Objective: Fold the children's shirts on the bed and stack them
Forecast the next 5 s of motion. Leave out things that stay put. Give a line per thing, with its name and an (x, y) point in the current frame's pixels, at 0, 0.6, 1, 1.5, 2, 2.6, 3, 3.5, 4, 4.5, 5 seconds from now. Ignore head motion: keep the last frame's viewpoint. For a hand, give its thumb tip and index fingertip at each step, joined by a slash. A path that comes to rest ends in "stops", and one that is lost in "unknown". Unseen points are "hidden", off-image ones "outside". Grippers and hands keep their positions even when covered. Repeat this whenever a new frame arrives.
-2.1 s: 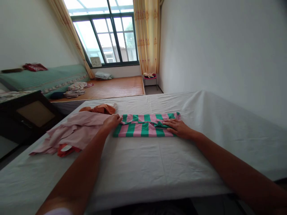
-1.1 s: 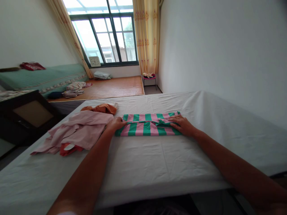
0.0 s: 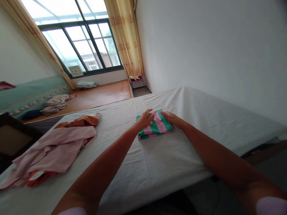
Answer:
green and pink striped shirt: (156, 125) (153, 124) (151, 126) (163, 97) (193, 106) (196, 107) stops
light pink shirt: (54, 150) (54, 150) (54, 150) (54, 150) (54, 150) (54, 150) (58, 153) (88, 126) (126, 120) (132, 120) (127, 125)
left hand: (155, 115)/(154, 110) (146, 136)/(148, 127) (144, 137)/(147, 128) (140, 133)/(142, 125) (142, 135)/(144, 130) (121, 136)/(125, 134) (59, 146)/(60, 141) (86, 92)/(88, 94) (103, 112)/(102, 109) (119, 126)/(121, 124) (104, 131)/(103, 127)
right hand: (160, 114)/(159, 115) (162, 117)/(164, 111) (154, 120)/(155, 120) (168, 93)/(169, 91) (215, 104)/(214, 107) (151, 120)/(152, 120) (138, 130)/(138, 132) (138, 125)/(138, 126) (145, 116)/(145, 114) (152, 107)/(152, 108) (155, 111)/(155, 109)

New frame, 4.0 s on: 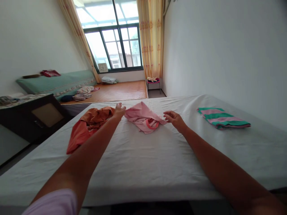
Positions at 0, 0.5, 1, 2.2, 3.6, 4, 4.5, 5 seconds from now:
light pink shirt: (144, 117) (151, 118) (146, 122) (153, 133) (148, 125) (149, 127) (148, 118) (147, 121)
left hand: (126, 105)/(125, 103) (138, 121)/(140, 120) (124, 123)/(123, 119) (136, 140)/(139, 139) (117, 127)/(117, 125) (120, 149)/(132, 150) (126, 118)/(125, 120) (125, 132)/(129, 128)
right hand: (165, 116)/(164, 114) (172, 109)/(171, 110) (174, 113)/(174, 111) unknown

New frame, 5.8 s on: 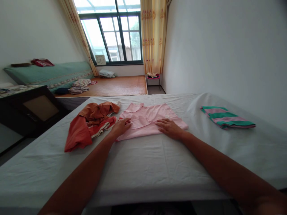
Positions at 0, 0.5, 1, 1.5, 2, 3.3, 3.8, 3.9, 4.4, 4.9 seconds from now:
light pink shirt: (149, 121) (149, 121) (149, 121) (147, 121) (146, 122) (148, 122) (149, 121) (151, 123) (151, 124) (148, 127)
left hand: (131, 124)/(131, 120) (129, 126)/(132, 123) (129, 126)/(131, 123) (128, 126)/(129, 121) (128, 126)/(130, 122) (129, 111)/(127, 110) (134, 110)/(134, 111) (133, 121)/(134, 122) (131, 128)/(134, 131) (122, 123)/(126, 122)
right hand: (160, 129)/(155, 123) (170, 122)/(168, 117) (164, 126)/(161, 121) (159, 117)/(157, 113) (150, 117)/(147, 113) (163, 111)/(163, 108) (169, 108)/(167, 103) (170, 107)/(170, 100) (171, 112)/(170, 111) (158, 113)/(154, 114)

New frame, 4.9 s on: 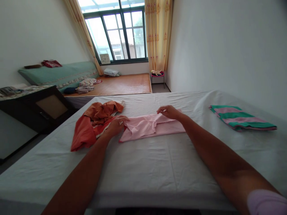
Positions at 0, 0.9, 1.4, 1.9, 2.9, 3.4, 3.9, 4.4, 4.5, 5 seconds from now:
light pink shirt: (152, 127) (154, 126) (154, 126) (154, 126) (155, 126) (158, 125) (159, 124) (153, 126) (151, 126) (167, 126)
left hand: (126, 122)/(130, 121) (126, 122)/(128, 123) (126, 122)/(127, 125) (124, 117)/(126, 116) (129, 128)/(129, 123) (131, 127)/(126, 122) (133, 127)/(132, 119) unknown
right hand: (163, 112)/(158, 113) (157, 122)/(151, 124) (156, 122)/(151, 124) (153, 119)/(149, 122) (165, 110)/(166, 113) (170, 109)/(169, 110) (176, 104)/(174, 104) (179, 103)/(177, 103) stops

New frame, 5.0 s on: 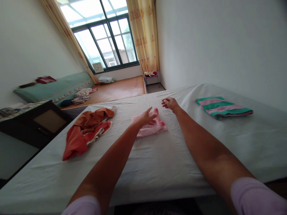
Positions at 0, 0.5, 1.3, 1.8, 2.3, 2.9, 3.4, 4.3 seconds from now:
light pink shirt: (150, 125) (134, 127) (117, 133) (123, 128) (218, 103) (201, 124) stops
orange cartoon print shirt: (93, 119) (93, 119) (93, 119) (93, 119) (93, 119) (93, 119) (94, 118) (114, 111)
left hand: (154, 115)/(152, 109) (141, 127)/(139, 120) (138, 128)/(139, 121) (133, 123)/(133, 117) (135, 124)/(136, 119) (130, 131)/(134, 129) (92, 125)/(90, 124) (68, 78)/(72, 81)
right hand: (163, 101)/(162, 101) (139, 121)/(137, 119) (150, 115)/(154, 108) (152, 112)/(151, 101) (229, 102)/(242, 96) (167, 120)/(164, 118) (154, 128)/(151, 128) (144, 107)/(144, 106)

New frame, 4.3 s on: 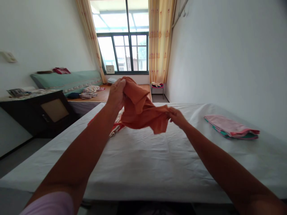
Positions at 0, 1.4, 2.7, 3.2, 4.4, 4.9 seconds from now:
orange cartoon print shirt: (141, 110) (154, 129) (167, 119) (159, 95) (154, 127) (155, 128)
left hand: (126, 79)/(126, 81) (129, 118)/(127, 119) (141, 100)/(140, 101) (129, 79)/(129, 81) unknown
right hand: (167, 112)/(166, 112) (177, 147)/(174, 148) (195, 89)/(197, 86) (205, 89)/(205, 87) (181, 126)/(180, 118) (185, 132)/(182, 127)

